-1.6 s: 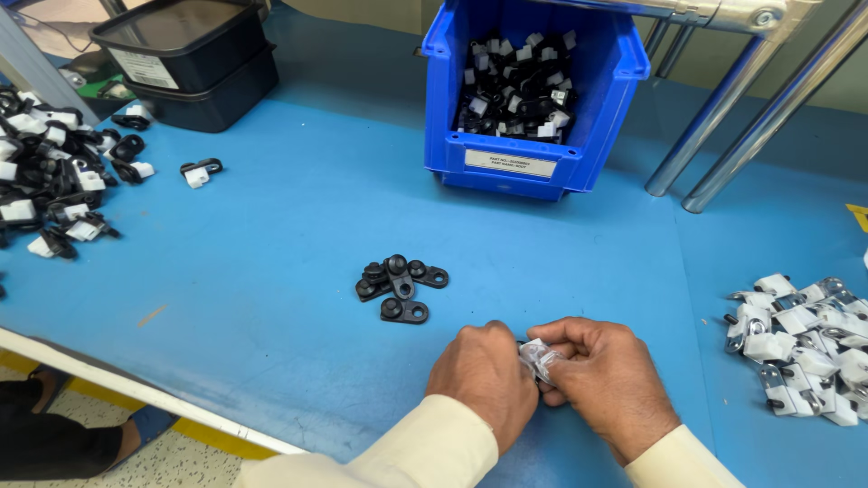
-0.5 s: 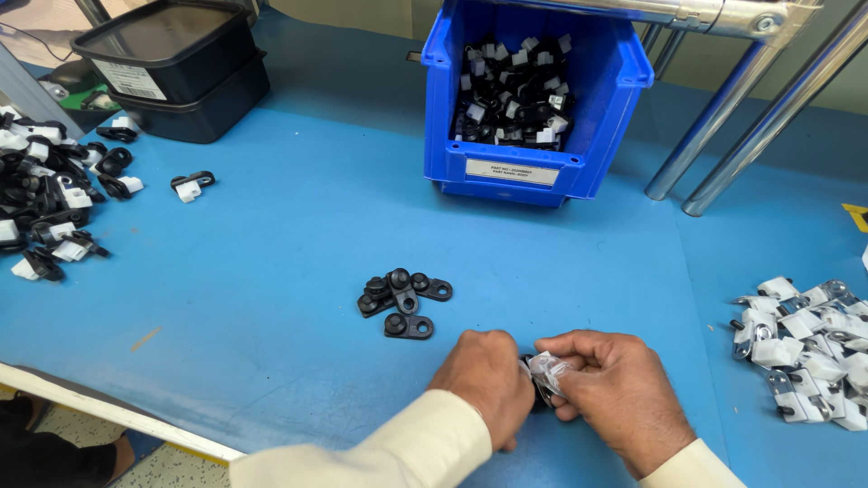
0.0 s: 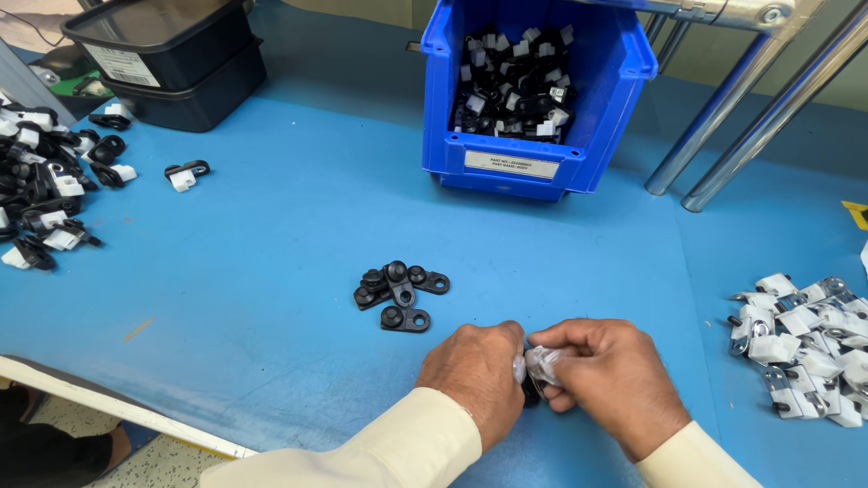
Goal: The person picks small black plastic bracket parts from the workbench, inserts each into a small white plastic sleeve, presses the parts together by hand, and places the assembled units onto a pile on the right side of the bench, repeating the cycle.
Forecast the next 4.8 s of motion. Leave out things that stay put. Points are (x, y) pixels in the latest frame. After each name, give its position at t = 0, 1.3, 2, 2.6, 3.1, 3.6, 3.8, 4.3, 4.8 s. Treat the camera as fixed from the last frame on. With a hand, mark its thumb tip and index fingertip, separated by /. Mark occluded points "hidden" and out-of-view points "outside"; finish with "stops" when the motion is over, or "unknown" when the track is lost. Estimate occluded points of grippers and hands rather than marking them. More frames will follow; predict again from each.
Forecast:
black plastic bracket: (530, 385) (494, 397) (487, 427) (460, 440) (483, 440) (485, 440) (474, 486) outside outside
white plastic sleeve with metal tab: (537, 362) (507, 393) (477, 412) (474, 441) (470, 427) (486, 443) (470, 475) (455, 482) outside
left hand: (504, 379)/(511, 364) (494, 428)/(479, 424) (459, 458)/(470, 398) outside/(462, 427) (456, 463)/(465, 409) outside/(474, 445) outside/(459, 452) outside outside
right hand: (546, 353)/(531, 343) (514, 382)/(512, 396) (514, 412)/(500, 432) (511, 451)/(486, 450) (531, 434)/(505, 444) (517, 462)/(500, 453) (514, 476)/(491, 478) outside outside

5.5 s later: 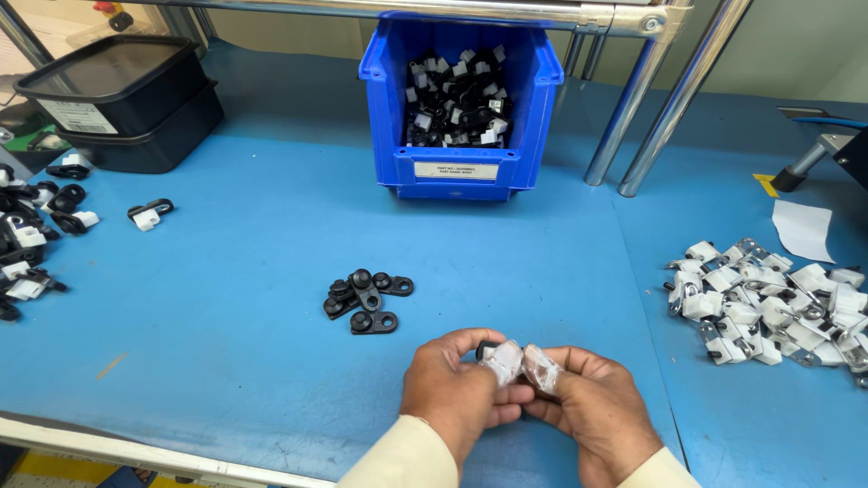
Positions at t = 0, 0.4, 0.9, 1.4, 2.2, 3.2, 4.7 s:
black plastic bracket: (491, 355) (482, 347) (477, 333) (472, 330) hidden hidden hidden
white plastic sleeve with metal tab: (505, 359) (485, 347) (471, 333) (467, 329) (371, 95) hidden hidden
black plastic bracket: (393, 283) (393, 283) (393, 283) (393, 283) (393, 283) (421, 298) (507, 395)
white plastic sleeve with metal tab: hidden hidden hidden hidden hidden (716, 353) (608, 359)
left hand: (488, 362)/(509, 339) (478, 338)/(484, 332) (457, 332)/(472, 323) (457, 320)/(461, 322) (336, 356)/(346, 341) (405, 301)/(413, 284) (485, 379)/(473, 363)
right hand: (538, 355)/(526, 361) (537, 335)/(512, 351) (510, 355)/(494, 353) (508, 322)/(490, 330) (413, 139)/(409, 133) (708, 359)/(714, 331) (629, 383)/(605, 342)

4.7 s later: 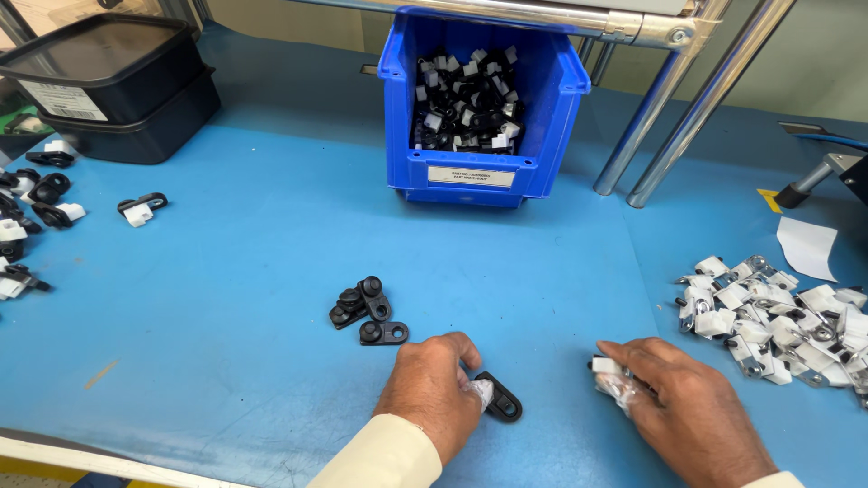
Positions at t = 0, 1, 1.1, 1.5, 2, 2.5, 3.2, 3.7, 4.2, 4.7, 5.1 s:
black plastic bracket: (498, 397) (538, 388) (537, 390) (536, 391) (533, 378) (531, 365) (530, 351) (522, 338) (514, 325) stops
white plastic sleeve with metal tab: (606, 367) (567, 372) (564, 376) (561, 373) (548, 366) (554, 341) (558, 326) (546, 312) (539, 302) (539, 303) (529, 301)
left hand: (487, 390)/(474, 372) (527, 379)/(525, 381) (529, 381)/(528, 383) (531, 376)/(523, 382) (529, 363)/(526, 352) (522, 370)/(535, 339) (541, 333)/(533, 327) (537, 326)/(520, 322) (520, 316)/(517, 305) (517, 320)/(516, 319) (528, 329)/(512, 326)
right hand: (627, 392)/(603, 350) (584, 393)/(581, 359) (572, 393)/(576, 371) (568, 387)/(568, 347) (560, 383)/(545, 346) (564, 353)/(557, 322) (569, 329)/(551, 308) (546, 318)/(542, 296) (546, 301)/(534, 300) (544, 295)/(534, 302) (536, 294)/(530, 300)

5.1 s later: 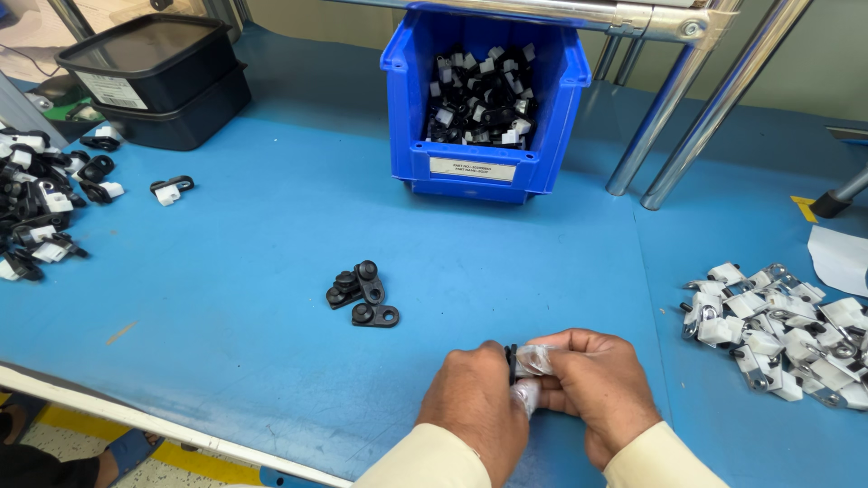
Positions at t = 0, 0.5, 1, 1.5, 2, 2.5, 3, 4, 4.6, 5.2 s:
black plastic bracket: (511, 363) (473, 356) (473, 371) (446, 364) (464, 381) (447, 385) (453, 360) (488, 352) (535, 378) (531, 351)
white plastic sleeve with metal tab: (526, 359) (480, 349) (484, 364) (454, 359) (476, 375) (461, 381) (462, 355) (493, 346) (532, 371) (531, 348)
left hand: (520, 398)/(502, 391) (471, 390)/(475, 329) (473, 404)/(481, 348) (439, 394)/(450, 343) (449, 418)/(474, 356) (441, 408)/(449, 358) (443, 384)/(453, 337) (485, 379)/(485, 333) (528, 359)/(533, 345) (521, 354)/(532, 324)
right hand: (536, 349)/(529, 355) (507, 352)/(499, 371) (498, 366)/(489, 375) (497, 399)/(478, 367) (499, 379)/(489, 389) (491, 380)/(473, 387) (492, 381)/(477, 364) (525, 387)/(509, 363) (564, 377)/(544, 383) (574, 355)/(544, 352)

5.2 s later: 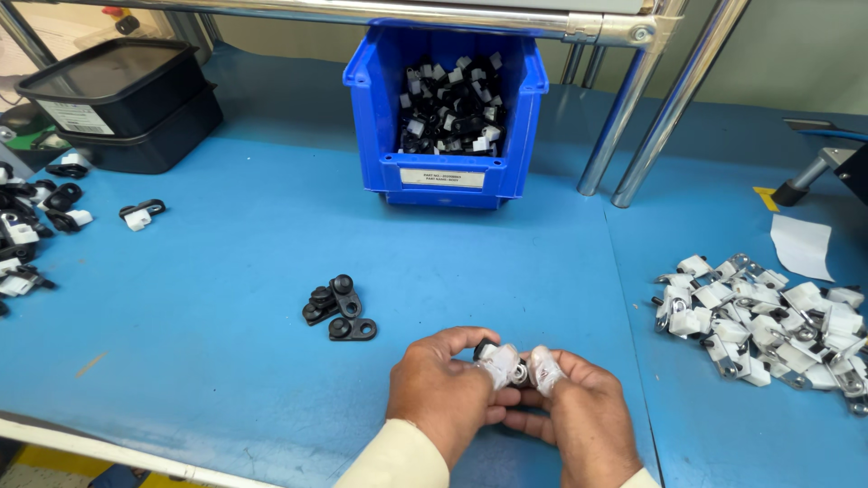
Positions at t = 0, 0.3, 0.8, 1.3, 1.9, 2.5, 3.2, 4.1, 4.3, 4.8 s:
black plastic bracket: (499, 363) (480, 345) (449, 349) (394, 355) (339, 365) (268, 379) (352, 302) hidden hidden hidden
white plastic sleeve with metal tab: (499, 361) (483, 343) (447, 353) (390, 364) (335, 373) (269, 373) (354, 303) hidden hidden hidden
black plastic bracket: (346, 296) (346, 296) (346, 296) (346, 296) (346, 296) (346, 296) (346, 296) (385, 339) (447, 392) (439, 474)
white plastic sleeve with metal tab: hidden hidden hidden hidden hidden hidden hidden (732, 379) (712, 390) (583, 408)
left hand: (486, 369)/(497, 336) (482, 335)/(486, 334) (426, 354)/(430, 331) (354, 377)/(374, 334) (300, 377)/(323, 345) (204, 397)/(258, 351) (169, 354)/(195, 340) (354, 372)/(372, 326) (414, 419)/(422, 385) (416, 457)/(425, 398)
right hand: (543, 365)/(515, 363) (520, 357)/(509, 363) (505, 353)/(482, 363) (429, 392)/(421, 376) (362, 405)/(373, 389) (317, 376)/(317, 380) (345, 298)/(352, 278) (737, 398)/(753, 375) (723, 417)/(716, 367) (618, 418)/(624, 390)

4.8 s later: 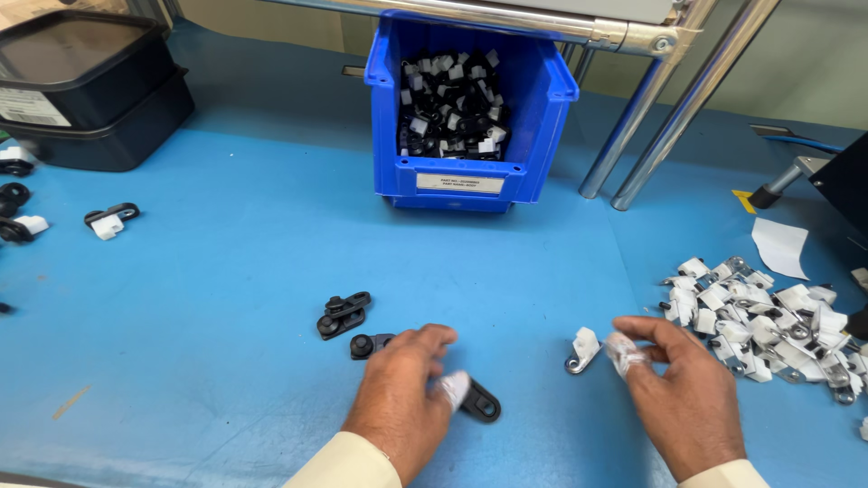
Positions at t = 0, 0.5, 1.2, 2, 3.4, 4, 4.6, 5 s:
black plastic bracket: (476, 400) (481, 396) (485, 406) (500, 406) (562, 384) (596, 408) (604, 402) (597, 398)
white plastic sleeve with metal tab: (583, 348) (573, 337) (627, 342) (551, 377) (566, 389) (594, 385) (603, 387) (599, 397)
left hand: (456, 387)/(458, 341) (460, 394)/(461, 377) (465, 403)/(465, 396) (481, 400)/(474, 397) (550, 383)/(548, 382) (575, 404)/(577, 385) (590, 408)/(574, 411) (590, 405)/(573, 400)
right hand: (613, 353)/(616, 331) (551, 352)/(571, 324) (627, 372)/(635, 324) (545, 386)/(549, 353) (573, 401)/(566, 363) (611, 393)/(592, 362) (603, 390)/(595, 361) (609, 398)/(601, 371)

